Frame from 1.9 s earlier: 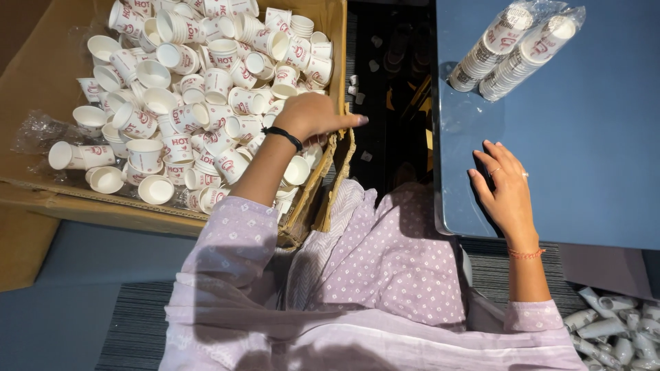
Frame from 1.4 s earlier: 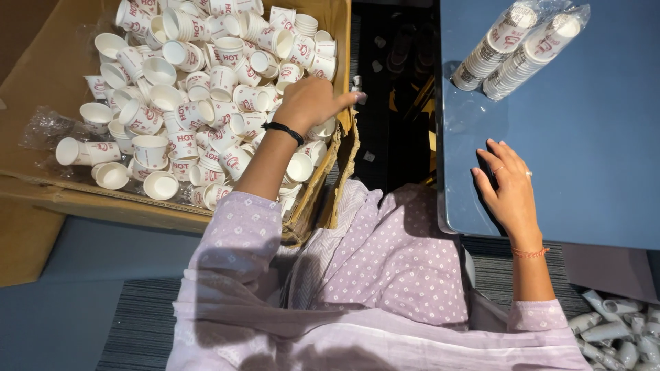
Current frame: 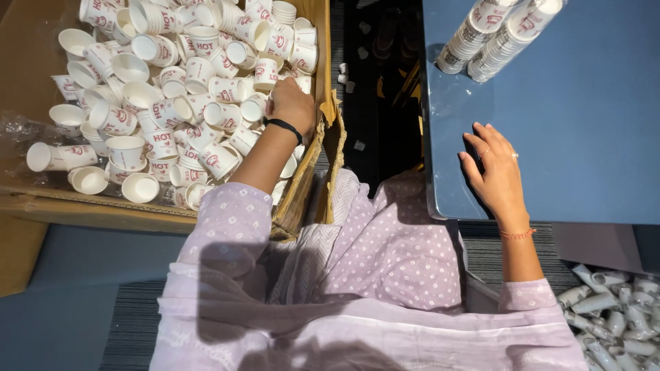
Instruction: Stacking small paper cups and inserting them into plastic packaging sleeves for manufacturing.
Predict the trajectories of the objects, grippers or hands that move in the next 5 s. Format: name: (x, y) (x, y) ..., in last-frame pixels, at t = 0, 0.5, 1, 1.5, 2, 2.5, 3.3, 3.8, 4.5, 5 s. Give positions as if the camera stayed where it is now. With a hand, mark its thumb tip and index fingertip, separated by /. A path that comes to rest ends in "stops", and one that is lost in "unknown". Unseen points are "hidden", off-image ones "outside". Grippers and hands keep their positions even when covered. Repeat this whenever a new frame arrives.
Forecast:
white printed paper cup: hidden hidden (291, 54) (425, 133) (464, 158) (482, 163) (479, 161) hidden hidden hidden
white printed paper cup: hidden hidden hidden hidden (435, 148) (435, 143) (517, 156) (491, 157) (491, 157) hidden
white printed paper cup: hidden hidden hidden hidden hidden hidden (421, 153) (432, 178) (499, 156) (485, 161)
white printed paper cup: hidden hidden (270, 93) (394, 162) (393, 172) (386, 165) (378, 173) (382, 188) (379, 179) (401, 194)
left hand: (302, 130)/(299, 106) (299, 142)/(300, 105) (301, 82)/(296, 46) (419, 106)/(433, 124) (430, 144)/(429, 158) (422, 145)/(422, 142) (413, 165)/(412, 154) (415, 190)/(428, 170) (415, 159)/(412, 165) (428, 158)/(434, 172)
right hand: (461, 156)/(467, 135) (463, 153)/(469, 134) (463, 153)/(469, 133) (457, 167)/(471, 135) (467, 174)/(490, 156) (486, 164)/(504, 136) (511, 161)/(535, 147) (470, 184)/(483, 158) (491, 171)/(508, 133) (421, 220)/(440, 181)

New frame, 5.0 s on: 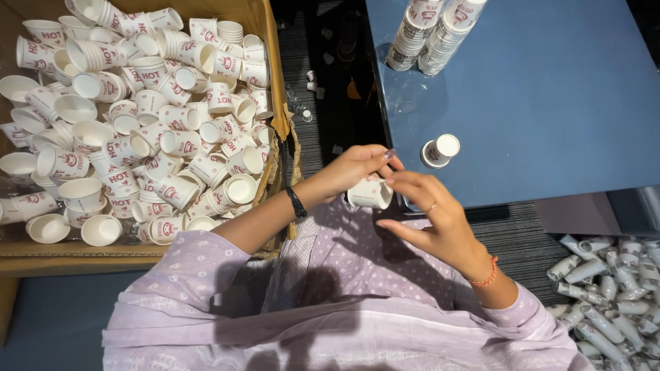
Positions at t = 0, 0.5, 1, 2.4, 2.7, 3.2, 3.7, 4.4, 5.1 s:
white printed paper cup: (369, 194) (468, 143) (440, 153) (440, 153) (440, 153) (440, 153) (440, 153) hidden hidden
white printed paper cup: hidden hidden hidden hidden hidden hidden (414, 101) (465, 149) (461, 145)
bunch of white paper cups: hidden hidden hidden hidden hidden (216, 50) (382, 142) (397, 173) (388, 167)
left hand: (388, 154)/(397, 167) (377, 123)/(387, 156) (387, 155)/(392, 160) (226, 112)/(204, 61) (221, 94)/(195, 59) (214, 51)/(201, 28) (348, 138)/(388, 111) (390, 177)/(418, 150) (381, 172)/(408, 136)
right hand: (384, 219)/(394, 178) (459, 155)/(479, 142) (461, 151)/(461, 136) (448, 161)/(454, 145) (449, 160)/(456, 146) (451, 162)/(458, 149) (439, 175)/(455, 151) (456, 168)/(469, 147) (455, 157)/(463, 133)

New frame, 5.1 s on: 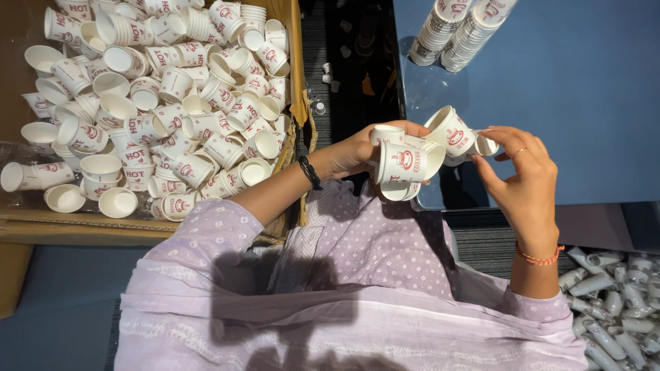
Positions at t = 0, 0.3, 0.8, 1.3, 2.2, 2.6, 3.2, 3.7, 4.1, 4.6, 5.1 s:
white printed paper cup: (451, 131) (455, 139) (491, 145) (477, 141) hidden hidden hidden hidden hidden hidden hidden
white printed paper cup: hidden hidden (452, 130) (453, 136) (491, 148) (468, 141) (468, 141) (468, 141) hidden hidden hidden
bunch of white paper cups: (406, 162) (408, 167) (405, 162) (405, 164) (407, 167) (408, 169) (407, 179) (406, 170) (410, 160) (408, 172) (408, 172)
white printed paper cup: hidden hidden hidden hidden (412, 173) (411, 178) (414, 191) (442, 182) (493, 137) (465, 139) (465, 139)
white printed paper cup: hidden hidden hidden hidden hidden hidden hidden (410, 179) (416, 163) (420, 180) (496, 150)
left hand: (399, 166)/(429, 132) (399, 171)/(432, 139) (391, 168)/(429, 139) (395, 168)/(429, 140) (401, 174)/(432, 148) (401, 173)/(432, 148) (407, 185)/(434, 162) (410, 177)/(434, 152) (401, 164)/(432, 141) (403, 180)/(429, 154) (409, 183)/(428, 161)
right hand: (475, 156)/(486, 132) (465, 160)/(478, 135) (482, 162)/(506, 142) (480, 152)/(492, 134) (488, 158)/(499, 129) (453, 167)/(466, 147) (415, 210)/(430, 180) (438, 199)/(458, 171) (497, 154)/(512, 122) (455, 178)/(468, 142) (473, 169)/(504, 146)

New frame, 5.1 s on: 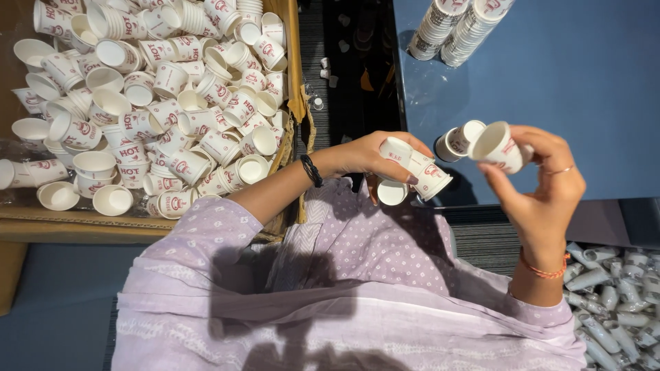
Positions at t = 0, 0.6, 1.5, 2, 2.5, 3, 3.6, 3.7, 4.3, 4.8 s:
bunch of white paper cups: (409, 169) (412, 164) (404, 148) (405, 152) (407, 153) (408, 165) (404, 152) (404, 152) (407, 156) (408, 167)
white printed paper cup: (500, 147) (486, 133) (487, 134) (487, 134) hidden hidden hidden hidden hidden hidden
white printed paper cup: hidden hidden (544, 149) (547, 119) (507, 125) (480, 133) (480, 133) (480, 133) hidden hidden
white printed paper cup: hidden hidden hidden hidden hidden hidden (552, 136) (548, 132) (506, 125) (483, 131)
white printed paper cup: hidden hidden hidden hidden hidden hidden hidden hidden (423, 155) (425, 168)
left hand: (411, 180)/(430, 158) (412, 171)/(432, 148) (411, 148)/(428, 124) (414, 157)/(431, 133) (416, 161)/(432, 137) (410, 171)/(435, 140) (411, 160)/(430, 135) (410, 160)/(429, 136) (412, 166)/(433, 141) (410, 176)/(435, 151)
right hand: (476, 166)/(509, 143) (479, 147)/(500, 116) (528, 152)/(566, 129) (550, 130)/(574, 108) (478, 145)/(500, 120) (451, 164)/(464, 148) (540, 140)/(571, 120) (541, 135)/(575, 107) (465, 142)/(525, 117) (449, 171)/(470, 138)

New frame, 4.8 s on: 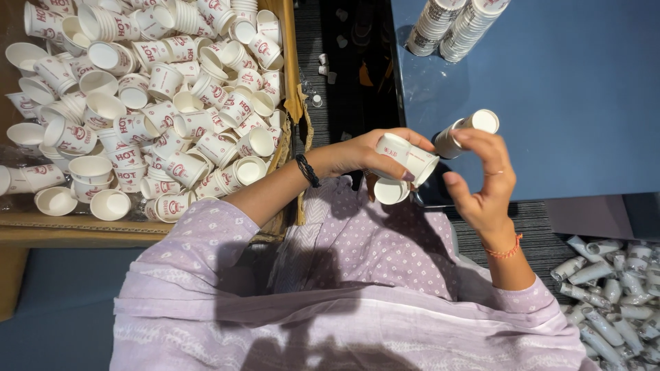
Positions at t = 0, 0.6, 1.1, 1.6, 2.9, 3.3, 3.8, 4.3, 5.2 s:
bunch of white paper cups: (403, 164) (391, 148) (392, 148) (401, 175) (418, 175) (432, 166) hidden hidden hidden
white printed paper cup: (421, 165) (536, 118) (489, 117) (476, 128) hidden hidden hidden hidden hidden
white printed paper cup: hidden (384, 128) (384, 129) (397, 158) (482, 127) (479, 128) hidden hidden hidden
white printed paper cup: hidden hidden hidden hidden hidden hidden (501, 133) (486, 120) (473, 119)
white printed paper cup: hidden hidden hidden hidden hidden hidden (429, 147) (431, 155) (497, 123)
left hand: (406, 173)/(431, 147) (401, 152)/(424, 122) (402, 153)/(423, 121) (414, 184)/(434, 151) (415, 171)/(432, 139) (410, 163)/(424, 142) (404, 146)/(415, 127) (407, 151)/(419, 136) (409, 166)/(426, 148)
right hand: (445, 167)/(465, 134) (509, 137)/(562, 99) (475, 136)/(535, 109) (424, 190)/(437, 160) (443, 169)/(473, 144) (421, 183)/(438, 159) (476, 146)/(507, 143) (487, 135)/(499, 125) (480, 131)/(515, 100)

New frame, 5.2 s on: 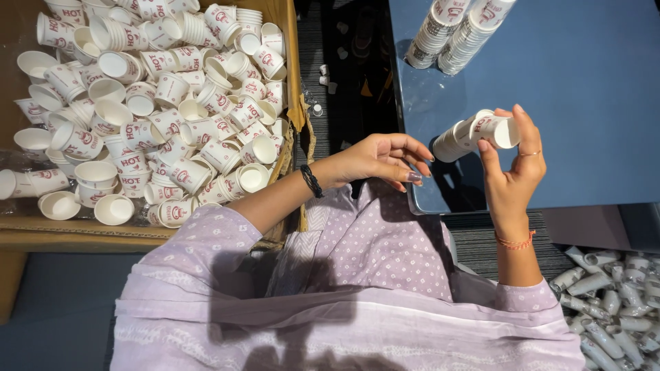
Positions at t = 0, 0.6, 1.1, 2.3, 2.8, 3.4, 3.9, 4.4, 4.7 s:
white printed paper cup: (496, 132) (493, 124) (473, 127) (473, 127) (473, 127) (473, 127) hidden hidden hidden
short stack of nested paper cups: hidden hidden hidden (226, 51) (416, 151) (425, 151) (427, 169) (426, 171) (417, 153)
white printed paper cup: hidden hidden hidden hidden hidden (518, 129) (485, 125) stops
white printed paper cup: hidden hidden hidden hidden hidden (433, 154) (435, 173) (433, 175) (461, 162)
left hand: (411, 172)/(428, 155) (413, 175)/(429, 163) (372, 95)/(385, 87) (224, 54)/(211, 33) (391, 151)/(388, 130) (402, 157)/(394, 146) (404, 170)/(402, 158) (401, 171)/(401, 160) (401, 156)/(396, 148)
right hand: (480, 139)/(513, 109) (488, 137)/(508, 111) (489, 142)/(510, 116) (498, 140)/(519, 120) (425, 184)/(460, 146) (495, 146)/(537, 133) (489, 141)/(524, 124) (453, 181)/(474, 153) (447, 181)/(481, 153)

